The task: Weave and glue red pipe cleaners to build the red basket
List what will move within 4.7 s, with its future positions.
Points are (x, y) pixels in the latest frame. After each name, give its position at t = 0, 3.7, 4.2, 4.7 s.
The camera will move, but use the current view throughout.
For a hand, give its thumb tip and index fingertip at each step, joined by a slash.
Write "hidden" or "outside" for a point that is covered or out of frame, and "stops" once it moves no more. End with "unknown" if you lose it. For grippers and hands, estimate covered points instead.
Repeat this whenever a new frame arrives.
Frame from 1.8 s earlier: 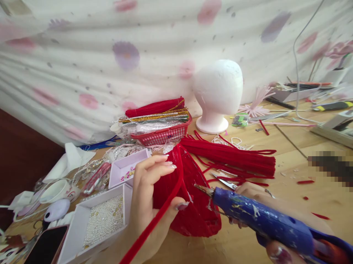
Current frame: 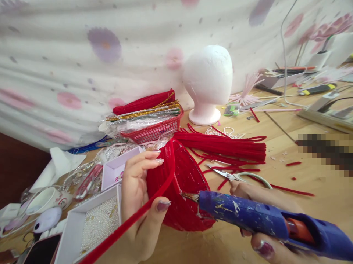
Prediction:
blue hot glue gun: (268, 222) (287, 247) (289, 250) (290, 252)
right hand: (246, 247)/(232, 226) (276, 258)/(262, 255) unknown

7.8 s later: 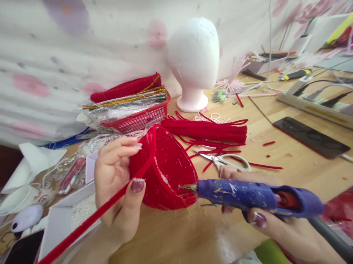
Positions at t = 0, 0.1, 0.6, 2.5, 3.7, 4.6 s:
red pipe-cleaner basket: (164, 169) (164, 170) (162, 170) (171, 167) (176, 167) (176, 168)
blue hot glue gun: (247, 195) (246, 192) (238, 196) (268, 244) hidden hidden
long red pipe cleaner: (105, 208) (104, 210) (103, 213) (120, 199) (127, 195) (124, 202)
left hand: (145, 177)/(139, 152) (143, 176)/(139, 151) (141, 175)/(140, 152) (158, 165)/(136, 154) (160, 173)/(139, 158) (153, 171)/(145, 157)

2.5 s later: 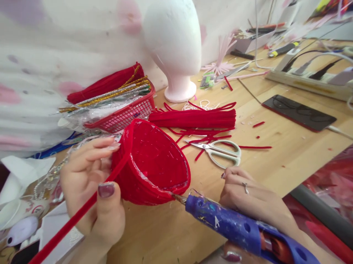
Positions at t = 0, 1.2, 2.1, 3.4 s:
blue hot glue gun: (243, 231) (224, 240) (243, 205) (240, 241)
long red pipe cleaner: (88, 205) (96, 200) (89, 209) (89, 210)
left hand: (130, 163)/(112, 154) (131, 172)/(116, 157) (122, 170)/(120, 156) (129, 171)/(112, 153)
right hand: (220, 196)/(223, 215) (219, 235)/(211, 225) (230, 228)/(212, 220) (218, 221)/(214, 221)

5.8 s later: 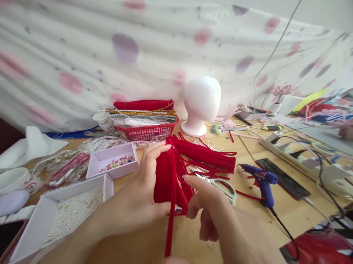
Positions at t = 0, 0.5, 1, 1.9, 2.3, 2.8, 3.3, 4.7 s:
red pipe-cleaner basket: (172, 180) (173, 184) (171, 179) (171, 171) (170, 170) (169, 171) (168, 170) (164, 169)
long red pipe cleaner: (172, 209) (181, 193) (182, 180) (173, 175) (173, 174) (172, 175) (172, 175) hidden
left hand: (176, 201)/(169, 145) (175, 200)/(172, 150) (168, 195)/(169, 152) (167, 186)/(169, 155) (170, 188)/(165, 150) (168, 186)/(163, 149) (168, 185)/(162, 146) (164, 179)/(157, 151)

